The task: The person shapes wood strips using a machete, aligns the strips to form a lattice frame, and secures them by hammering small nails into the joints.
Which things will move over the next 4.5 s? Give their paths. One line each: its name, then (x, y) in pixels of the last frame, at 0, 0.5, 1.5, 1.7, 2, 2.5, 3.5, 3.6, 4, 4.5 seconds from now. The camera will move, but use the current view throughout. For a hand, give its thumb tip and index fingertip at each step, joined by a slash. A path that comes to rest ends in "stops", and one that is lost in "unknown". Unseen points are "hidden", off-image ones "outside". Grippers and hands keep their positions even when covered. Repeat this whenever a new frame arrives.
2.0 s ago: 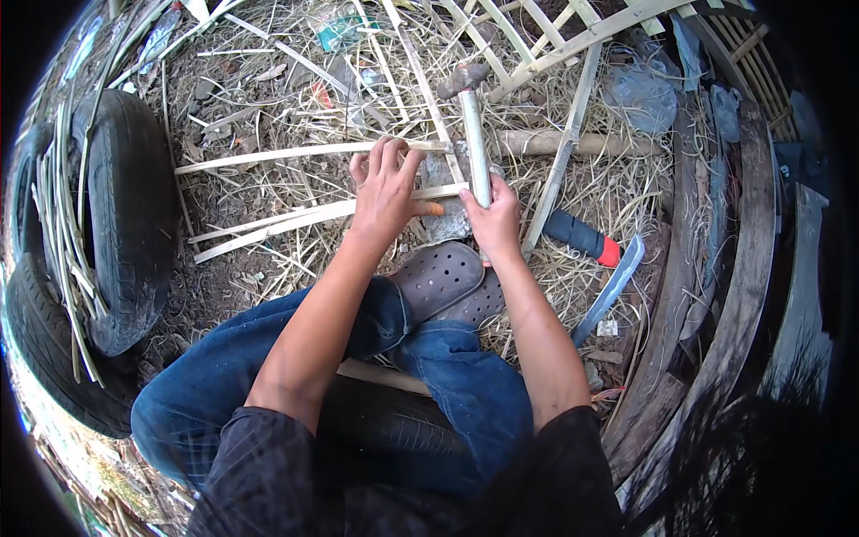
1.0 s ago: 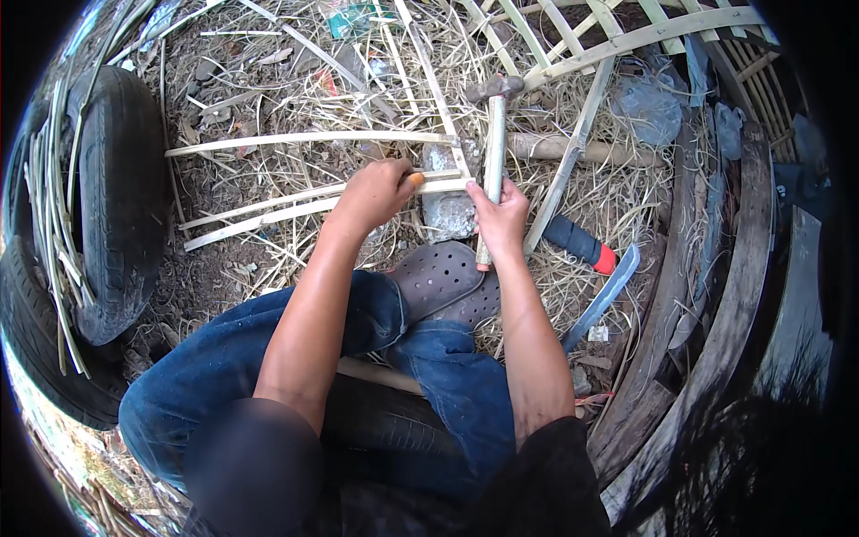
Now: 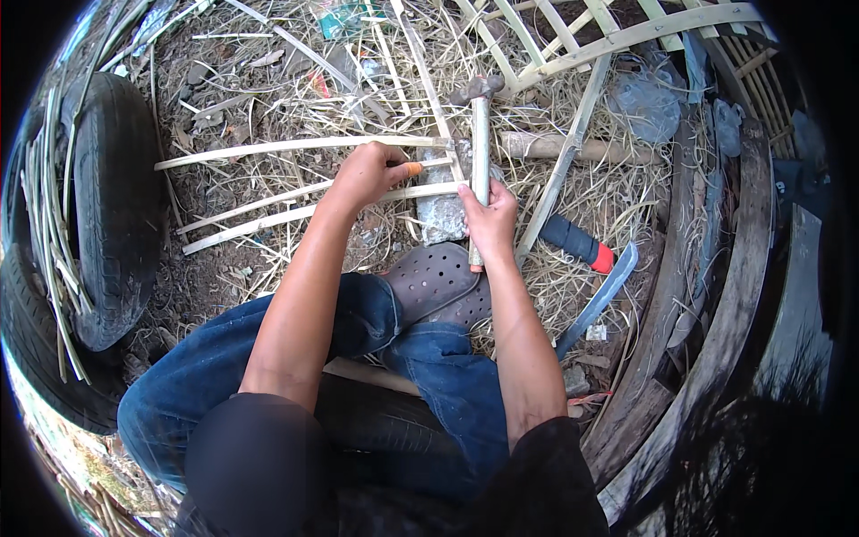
hammer with pale handle: (481, 154) (518, 161) (495, 196) (492, 202) (490, 195) (499, 212) (548, 229) (566, 259) (565, 320) (554, 313)
partly built bamboo strip frame: (311, 141) (302, 145) (300, 150) (301, 150) (296, 149) (299, 148) (306, 141) (308, 139) (316, 134) (265, 36)
left hand: (417, 171)/(404, 167) (424, 174)/(408, 169) (422, 173)/(406, 168) (423, 171)/(407, 168) (424, 173)/(409, 168) (424, 172)/(410, 165) (422, 171)/(408, 160) (425, 175)/(409, 156) (413, 193)/(397, 182) (380, 105)/(302, 156)
right hand: (460, 187)/(465, 186) (513, 226)/(517, 217) (511, 263)/(524, 239) (512, 265)/(525, 240) (510, 263)/(523, 240) (509, 279)/(526, 252) (553, 296)/(568, 275) (566, 322)/(579, 305) (550, 358)/(551, 355) (540, 347)/(545, 341)

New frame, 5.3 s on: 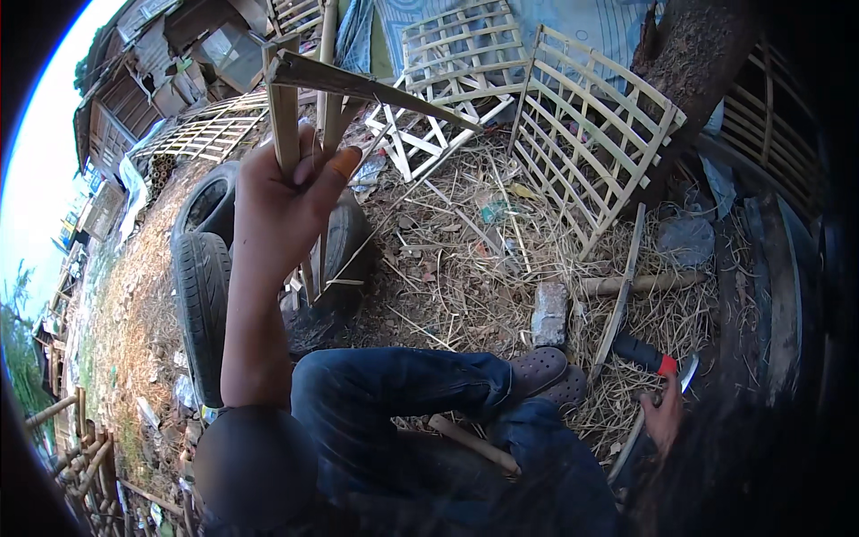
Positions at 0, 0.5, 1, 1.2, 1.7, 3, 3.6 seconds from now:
partly built bamboo strip frame: (336, 148) (277, 185) (333, 183) (434, 93) (554, 119) (362, 209) (391, 217)
left hand: (351, 153)/(305, 189) (199, 167)/(178, 169) (144, 71)/(147, 59) outside outside (123, 78)/(172, 81) outside/(217, 6)
right hand: (640, 402)/(661, 375) (401, 189)/(436, 112) (391, 65)/(442, 79) (650, 31)/(642, 75) (777, 173)/(766, 187) (497, 255)/(510, 219) (445, 319)/(456, 316)

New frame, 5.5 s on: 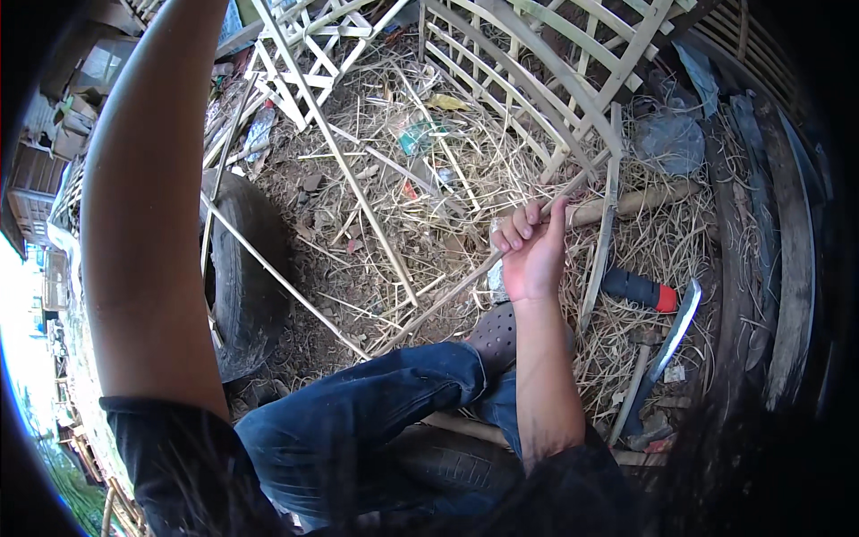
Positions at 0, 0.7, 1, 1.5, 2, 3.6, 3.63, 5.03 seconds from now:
partly built bamboo strip frame: (369, 181) (411, 219) (409, 212) (410, 218) (413, 224) (420, 217) (423, 216) (414, 217)
right hand: (568, 197)/(535, 222) (553, 247)/(530, 262) (548, 249)/(525, 262) (530, 259)/(520, 271) (523, 273)/(518, 275) (488, 318)/(489, 292) (486, 317)/(486, 293) (484, 308)/(486, 303)

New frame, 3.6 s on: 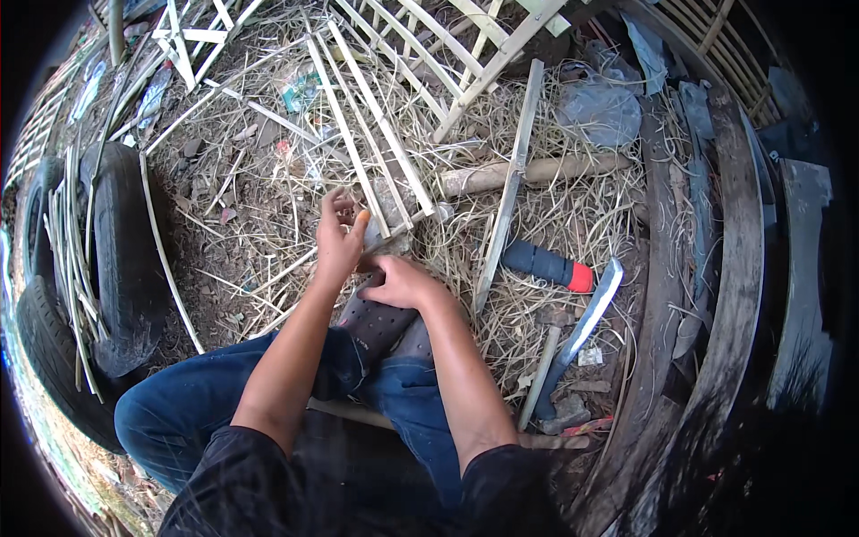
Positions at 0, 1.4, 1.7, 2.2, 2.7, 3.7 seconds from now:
partly built bamboo strip frame: (293, 181) (283, 182) (283, 184) (278, 184) (260, 185) (260, 185)
left hand: (361, 212)/(344, 190) (359, 253)/(348, 240) (371, 237)/(364, 217) (363, 251)/(354, 218) (182, 343)/(155, 275) (264, 410)/(257, 363)
right hand: (360, 295)/(362, 266) (358, 283)/(362, 277) (366, 279)/(366, 269) (365, 279)/(366, 268) (372, 285)/(371, 260) (412, 274)/(426, 260)

